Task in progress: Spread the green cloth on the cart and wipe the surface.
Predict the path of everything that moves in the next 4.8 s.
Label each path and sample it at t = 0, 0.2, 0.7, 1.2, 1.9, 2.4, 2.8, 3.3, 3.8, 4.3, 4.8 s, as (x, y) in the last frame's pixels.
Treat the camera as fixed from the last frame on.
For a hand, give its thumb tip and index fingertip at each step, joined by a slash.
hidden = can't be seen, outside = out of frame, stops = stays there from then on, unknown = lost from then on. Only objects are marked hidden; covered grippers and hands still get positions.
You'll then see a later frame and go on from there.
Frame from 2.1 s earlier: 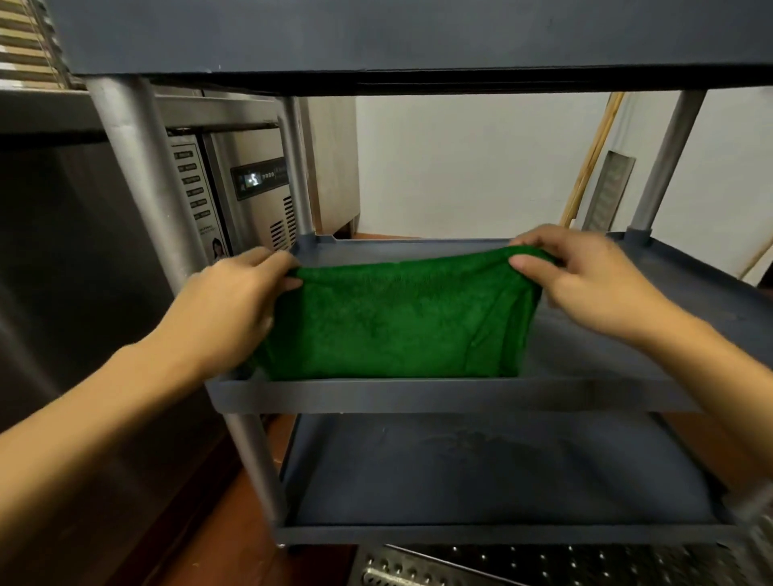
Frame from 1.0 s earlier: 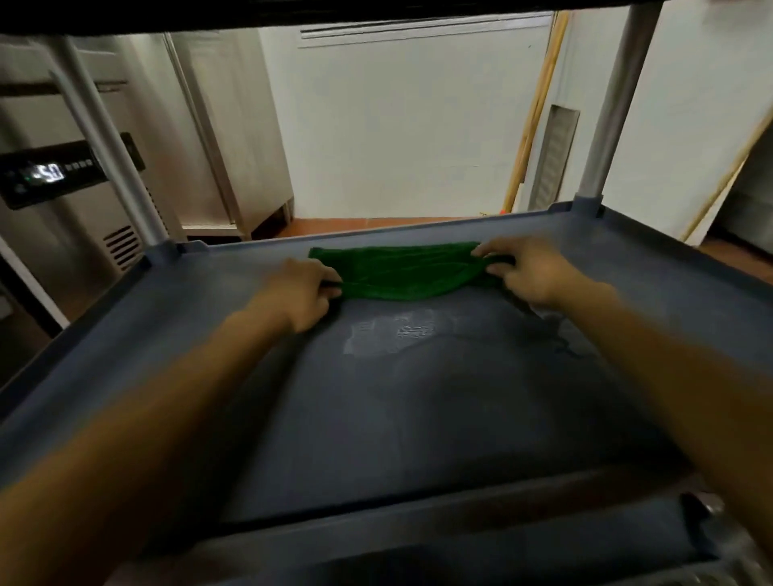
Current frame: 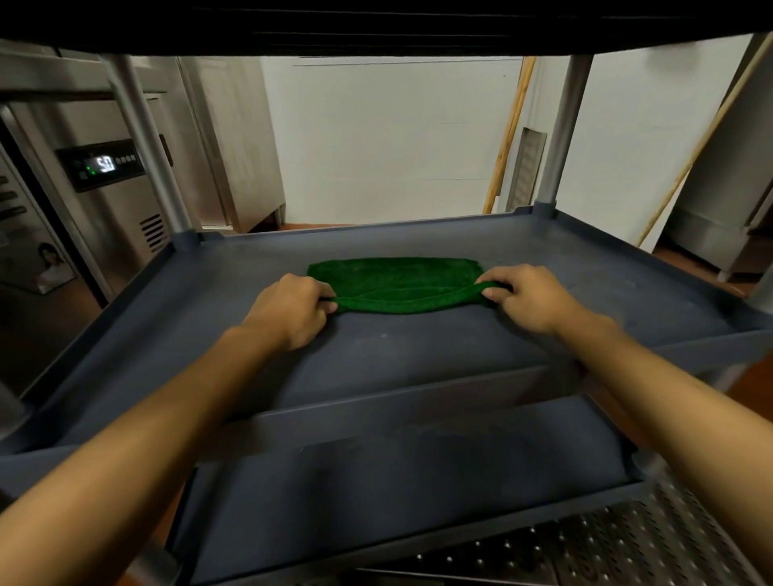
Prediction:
green cloth: (400, 285) (399, 294) (391, 314) (376, 327) (374, 321) (370, 326) (358, 303) (346, 291) (331, 309) (323, 332) (309, 312)
left hand: (331, 301)/(332, 300) (322, 308)/(324, 308) (312, 333)/(314, 333) (295, 353)/(296, 352) (289, 348)/(295, 342) (288, 356)/(287, 369) (282, 318)/(279, 323) (272, 306)/(270, 308) (235, 323)/(237, 327) (212, 331)/(198, 347) (167, 283)/(167, 297)
right hand: (487, 288)/(478, 281) (488, 295)/(479, 287) (490, 312)/(479, 303) (484, 316)/(474, 304) (473, 318)/(461, 305) (474, 318)/(461, 314) (446, 294)/(436, 292) (422, 284)/(414, 283) (415, 295)/(435, 315) (416, 294)/(421, 312) (422, 258)/(394, 262)

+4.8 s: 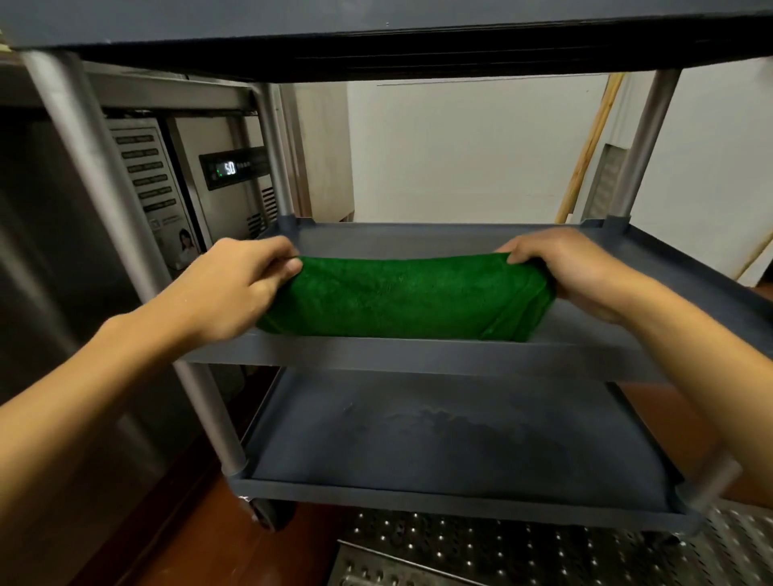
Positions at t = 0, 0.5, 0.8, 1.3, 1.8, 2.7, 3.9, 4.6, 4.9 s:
green cloth: (405, 298) (408, 313) (416, 311) (411, 312) (417, 315) (510, 296) (572, 253) (576, 268) (580, 278)
left hand: (297, 261)/(294, 274) (344, 276)/(343, 269) (381, 327)/(372, 316) (374, 315)/(368, 318) (356, 306)/(347, 320) (477, 292)/(444, 276) (521, 254)/(524, 251) (522, 275)/(527, 267) (519, 288)/(524, 283)
right hand: (511, 259)/(484, 261) (481, 278)/(480, 269) (466, 332)/(454, 312) (464, 319)/(458, 311) (475, 294)/(495, 317) (570, 281)/(573, 278) (639, 267)/(616, 254) (658, 282)/(630, 269) (676, 297)/(640, 281)

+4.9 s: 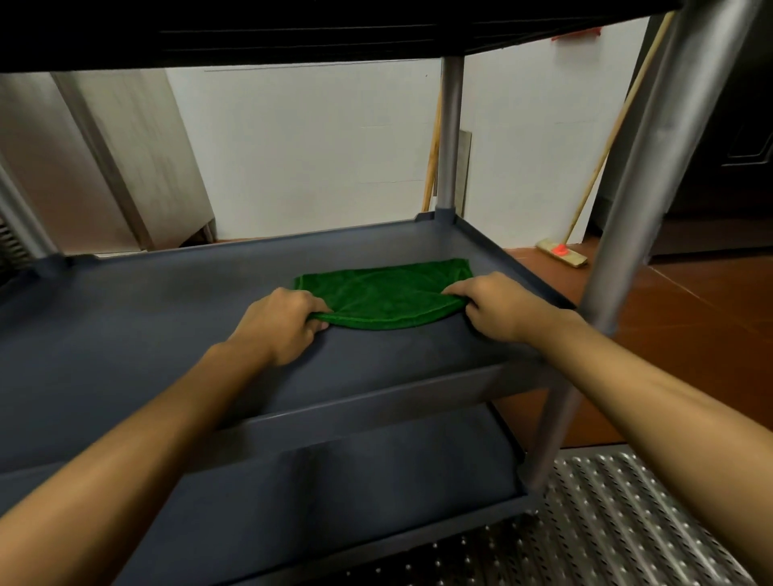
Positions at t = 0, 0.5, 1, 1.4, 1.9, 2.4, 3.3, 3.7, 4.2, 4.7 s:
green cloth: (385, 295) (387, 317) (389, 347) (390, 359) (388, 334) (394, 209) (413, 264) (423, 277) (436, 298) (431, 314)
left hand: (322, 319)/(331, 309) (313, 347)/(325, 339) (308, 373)/(295, 385) (303, 361)/(267, 385) (289, 305)/(249, 330) (317, 174)/(318, 190) (365, 283)/(368, 292) (362, 299)/(367, 293) (357, 320)/(365, 309) (345, 344)/(357, 327)
right hand: (473, 301)/(445, 286) (483, 323)/(450, 308) (485, 328)/(464, 334) (487, 308)/(504, 329) (501, 257)/(513, 283) (479, 146)/(463, 152) (506, 270)/(485, 267) (522, 288)/(508, 288) (518, 309)/(526, 316) (515, 316)/(518, 319)

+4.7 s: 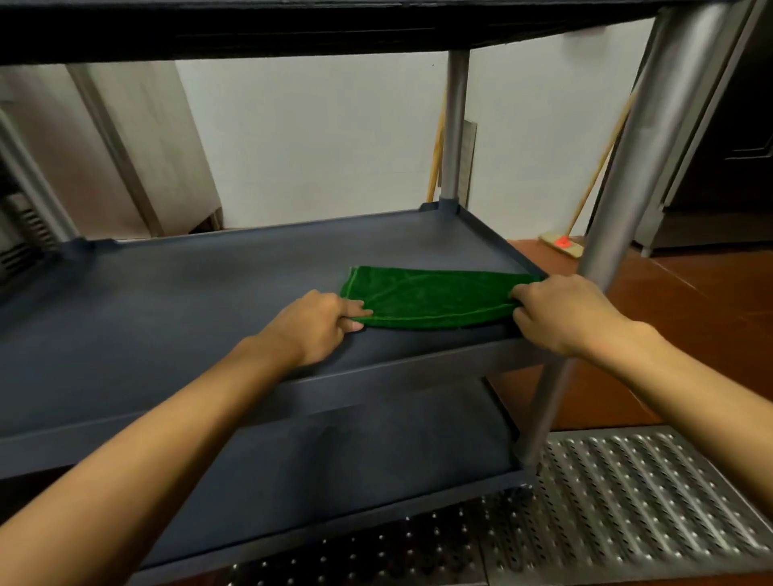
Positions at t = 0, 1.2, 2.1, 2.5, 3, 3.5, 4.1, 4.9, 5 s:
green cloth: (435, 297) (252, 343) (41, 399) outside outside outside (210, 514) (231, 502) (217, 506)
left hand: (355, 323)/(366, 309) (150, 376)/(173, 356) outside outside outside outside (150, 474)/(145, 490) (203, 518)/(191, 518) (195, 571)/(198, 549)
right hand: (513, 300)/(516, 303) (325, 338)/(334, 339) (162, 359)/(170, 347) (38, 323)/(31, 308) outside (154, 564)/(162, 548) (288, 484)/(299, 476) (277, 466)/(290, 450) (258, 515)/(271, 492)

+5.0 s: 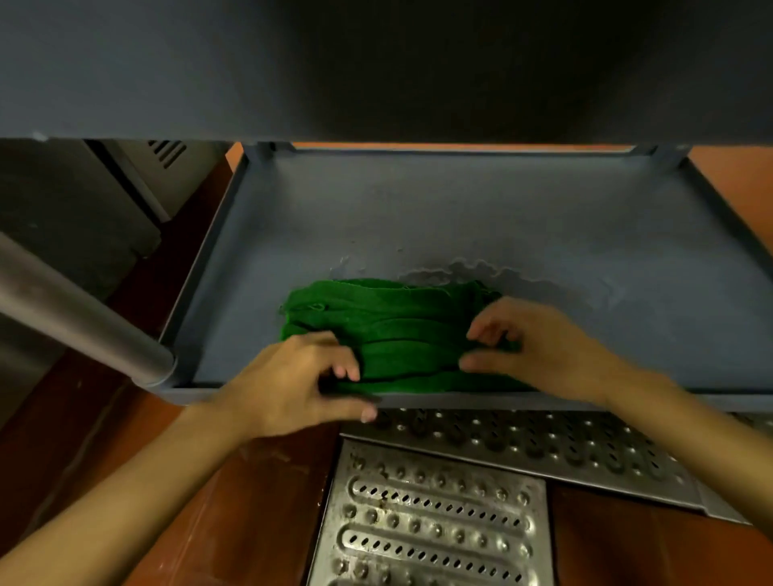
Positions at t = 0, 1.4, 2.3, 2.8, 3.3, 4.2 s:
green cloth: (393, 335) (375, 207) (373, 249) (373, 279) (372, 330) (375, 330)
left hand: (374, 413)/(359, 381) (287, 204)/(290, 199) (300, 305)/(295, 297) (291, 342)/(287, 332) (275, 392)/(276, 381) (317, 348)/(310, 331)
right hand: (462, 362)/(467, 334) (449, 202)/(450, 196) (463, 287)/(452, 279) (469, 323)/(459, 313) (476, 359)/(478, 380) (436, 347)/(436, 327)

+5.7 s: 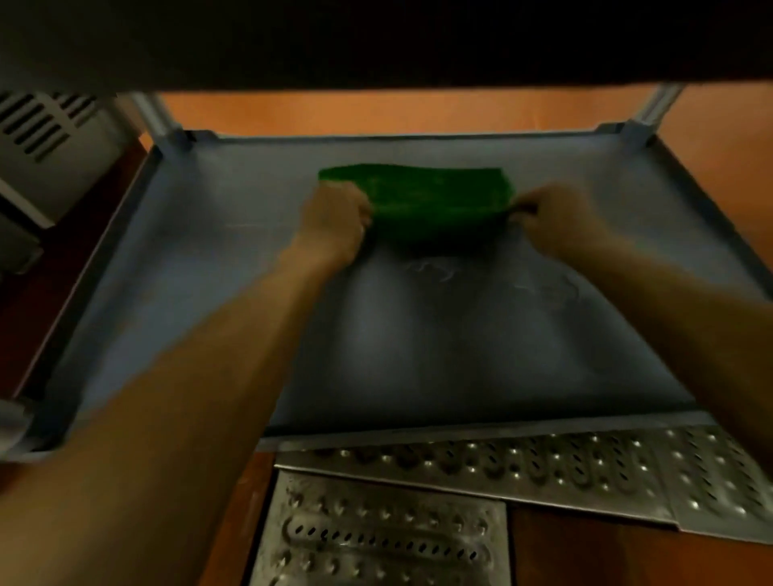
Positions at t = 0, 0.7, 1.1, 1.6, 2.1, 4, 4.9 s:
green cloth: (425, 205) (423, 227) (420, 245) (415, 280) (408, 315) (572, 245) (539, 284)
left hand: (357, 204)/(361, 202) (346, 251)/(351, 254) (336, 274)/(342, 275) (329, 309)/(328, 311) (312, 351)/(311, 353) (480, 230)/(478, 230) (461, 290)/(456, 293)
right hand: (527, 217)/(521, 211) (519, 260)/(516, 251) (520, 287)/(515, 276) (520, 327)/(514, 316) (518, 365)/(507, 350) (705, 253)/(691, 248) (655, 344)/(638, 338)

